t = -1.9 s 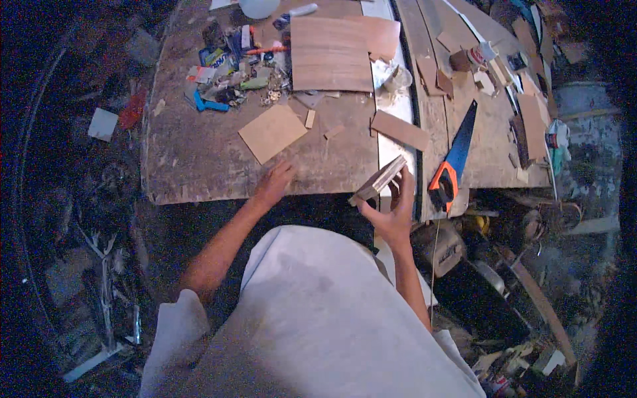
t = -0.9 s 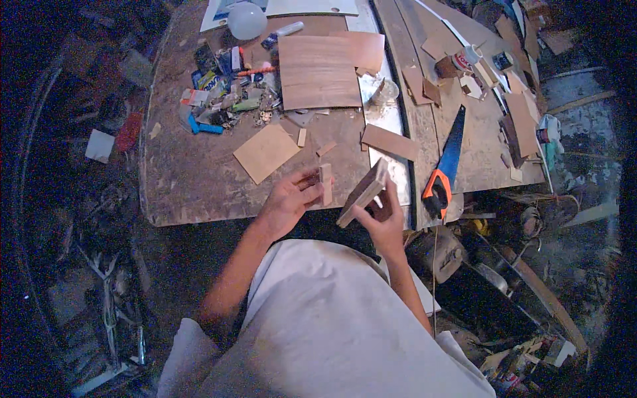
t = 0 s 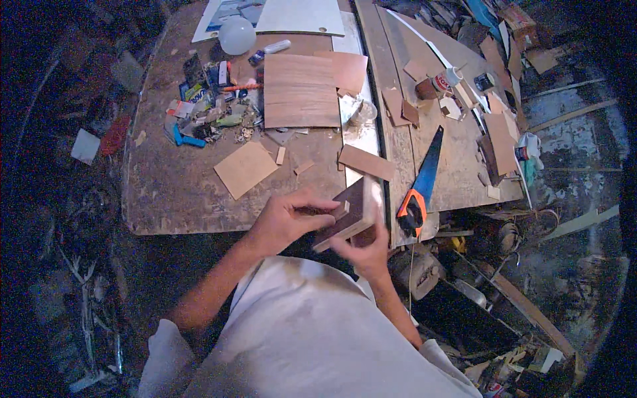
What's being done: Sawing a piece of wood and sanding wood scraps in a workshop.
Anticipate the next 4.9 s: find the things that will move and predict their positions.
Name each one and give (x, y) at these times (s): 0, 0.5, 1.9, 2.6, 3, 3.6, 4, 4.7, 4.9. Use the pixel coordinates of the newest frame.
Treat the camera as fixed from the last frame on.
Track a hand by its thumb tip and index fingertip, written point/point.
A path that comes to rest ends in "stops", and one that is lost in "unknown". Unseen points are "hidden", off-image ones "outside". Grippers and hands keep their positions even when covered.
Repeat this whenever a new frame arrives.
dark-faced sanding block: (351, 214) (364, 208) (354, 202) (359, 188) (357, 184) (349, 188) (351, 185) (356, 204) (361, 182)
small plywood piece: (338, 211) (347, 209) (338, 214) (344, 208) (329, 191) (328, 204) (330, 201) (339, 203) (347, 188)
left hand: (327, 222)/(334, 205) (333, 222)/(341, 203) (321, 214)/(335, 196) (328, 206)/(341, 190) (316, 192)/(332, 176) (307, 205)/(326, 190) (309, 203)/(327, 190) (316, 207)/(338, 192) (324, 196)/(343, 181)
right hand: (326, 244)/(359, 191) (334, 238)/(389, 180) (328, 226)/(369, 165) (337, 221)/(372, 166) (326, 217)/(378, 159) (320, 227)/(368, 164) (324, 223)/(367, 164) (330, 233)/(366, 169) (332, 212)/(380, 160)

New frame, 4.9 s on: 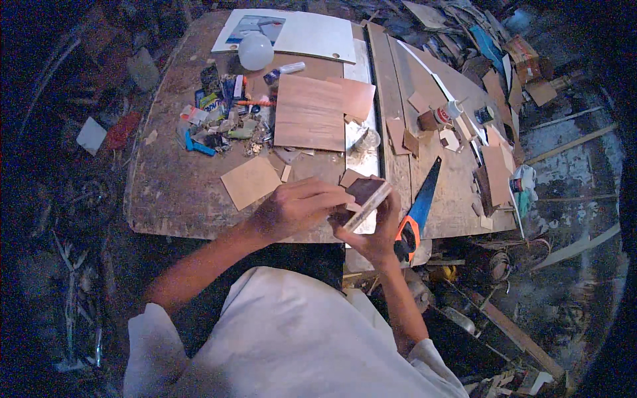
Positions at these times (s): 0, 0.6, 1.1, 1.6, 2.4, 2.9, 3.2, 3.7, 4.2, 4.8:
dark-faced sanding block: (362, 204) (359, 214) (356, 203) (351, 211) (355, 215) (352, 226) (338, 220) (335, 231) (343, 229) (342, 222)
small plywood piece: (351, 207) (341, 207) (343, 222) (340, 215) (331, 218) (337, 225) (328, 213) (329, 220) (339, 226) (335, 222)
left hand: (330, 213)/(348, 200) (327, 215)/(341, 197) (330, 226)/(346, 209) (324, 218)/(341, 201) (318, 220)/(333, 209) (319, 230)/(336, 218) (316, 223)/(329, 213) (321, 227)/(323, 217) (323, 232)/(335, 219) (317, 228)/(332, 212)
right hand: (333, 230)/(382, 184) (330, 235)/(380, 189) (328, 234)/(370, 187) (325, 243)/(369, 192) (324, 238)/(371, 191) (324, 253)/(368, 198) (318, 246)/(352, 195) (317, 251)/(356, 214) (320, 252)/(359, 208) (321, 247)/(360, 196)

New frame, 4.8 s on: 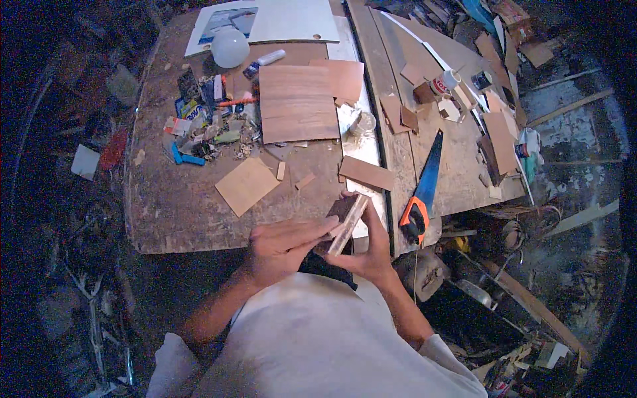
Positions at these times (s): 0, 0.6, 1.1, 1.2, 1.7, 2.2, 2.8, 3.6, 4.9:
dark-faced sanding block: (343, 225) (353, 231) (341, 227) (339, 239) (341, 236) (336, 233) (342, 238) (339, 228) (350, 232)
left hand: (317, 237)/(330, 220) (325, 237)/(338, 219) (315, 241)/(323, 225) (310, 241)/(317, 225) (314, 242)/(319, 227) (312, 241)/(315, 227) (317, 244)/(319, 230) (311, 238)/(316, 221) (322, 238)/(329, 218)
right hand: (325, 253)/(360, 195) (328, 259)/(364, 198) (322, 256)/(355, 197) (321, 265)/(360, 202) (324, 265)/(362, 203) (322, 264)/(357, 209) (323, 270)/(362, 208) (318, 262)/(360, 196) (322, 270)/(375, 198)

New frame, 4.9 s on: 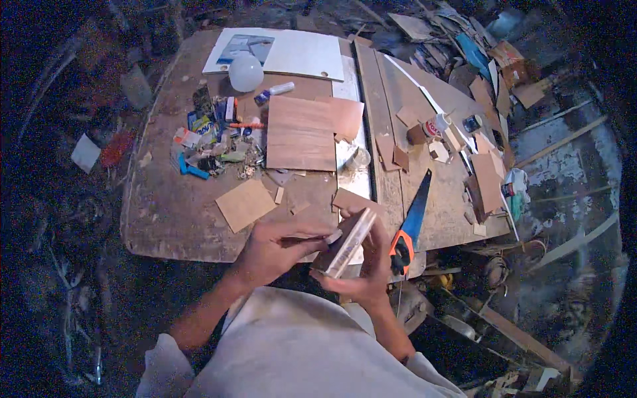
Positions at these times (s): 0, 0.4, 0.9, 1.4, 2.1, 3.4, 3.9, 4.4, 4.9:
dark-faced sanding block: (344, 245) (343, 260) (337, 261) (333, 262) (327, 249) (325, 243) (325, 244) (329, 255) (325, 243)
small plywood piece: (332, 237) (330, 252) (327, 260) (324, 263) (317, 253) (310, 246) (312, 250) (303, 246) (306, 240)
left hand: (320, 247)/(328, 230) (313, 258)/(326, 240) (310, 264)/(323, 247) (307, 266)/(319, 250) (302, 258)/(315, 242) (296, 249)/(308, 233) (297, 253)/(309, 237) (292, 254)/(303, 238) (286, 250)/(306, 235)
right hand: (315, 279)/(368, 215) (311, 290)/(362, 222) (309, 296)/(346, 227) (309, 294)/(343, 224) (305, 279)/(334, 217) (298, 271)/(338, 211) (300, 272)/(334, 212) (301, 289)/(340, 216) (292, 271)/(343, 215)

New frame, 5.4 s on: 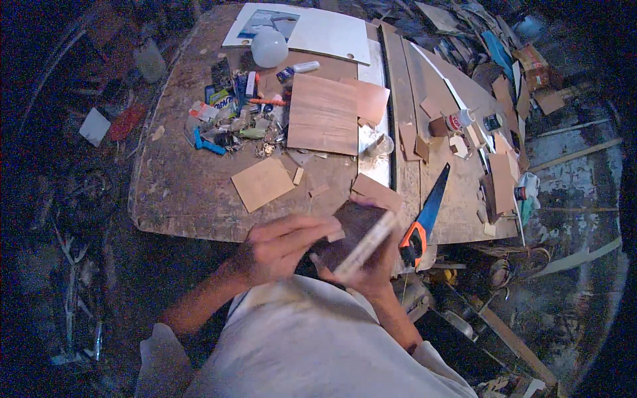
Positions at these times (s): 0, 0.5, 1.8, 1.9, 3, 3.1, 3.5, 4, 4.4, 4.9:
dark-faced sanding block: (354, 240) (343, 241) (295, 245) (288, 236) (310, 252) (306, 238) (308, 239) (313, 239) (317, 226) (338, 214)
small plywood piece: (334, 235) (323, 233) (270, 246) (276, 252) (283, 244) (293, 246) (294, 244) (300, 243) (306, 229) (325, 215)
left hand: (309, 240)/(332, 224) (299, 239)/(319, 223) (251, 253)/(261, 237) (257, 256)/(267, 240) (266, 248)/(278, 233) (273, 251)/(288, 235) (277, 246)/(291, 232) (281, 244)/(297, 233) (287, 233)/(302, 221) (303, 220)/(323, 206)
right hand: (318, 261)/(373, 210) (305, 263)/(361, 211) (272, 281)/(303, 209) (274, 278)/(302, 209) (282, 273)/(322, 213) (284, 263)/(317, 207) (285, 267)/(322, 211) (289, 263)/(324, 206) (294, 252)/(330, 205) (309, 235)/(353, 191)

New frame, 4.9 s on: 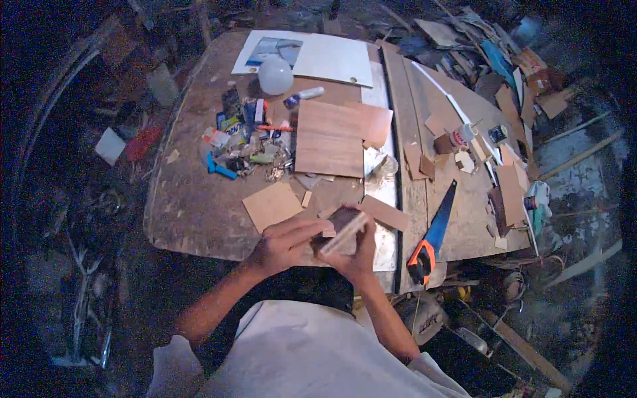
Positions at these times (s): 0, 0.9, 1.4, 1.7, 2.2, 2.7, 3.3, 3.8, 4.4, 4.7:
dark-faced sanding block: (340, 232) (341, 233) (348, 237) (348, 237) (355, 249) (348, 244) (340, 240) (349, 249) (348, 254) (340, 253)
small plywood piece: (327, 233) (332, 229) (338, 234) (339, 237) (340, 240) (332, 236) (327, 233) (314, 218) (316, 216) (328, 232)
left hand: (307, 238)/(324, 224) (314, 235)/(328, 221) (317, 237)/(335, 226) (318, 237)/(336, 228) (323, 247)/(337, 235) (317, 243)/(330, 230) (313, 240)/(324, 227) (306, 212)/(315, 206) (305, 211)/(315, 208) (321, 231)/(327, 217)
right hand: (314, 252)/(354, 210) (316, 258)/(355, 209) (321, 260)/(362, 213) (318, 261)/(359, 212) (324, 269)/(373, 226) (320, 270)/(368, 220) (315, 266)/(355, 211) (340, 256)/(366, 230) (339, 260)/(363, 231) (331, 264)/(351, 224)

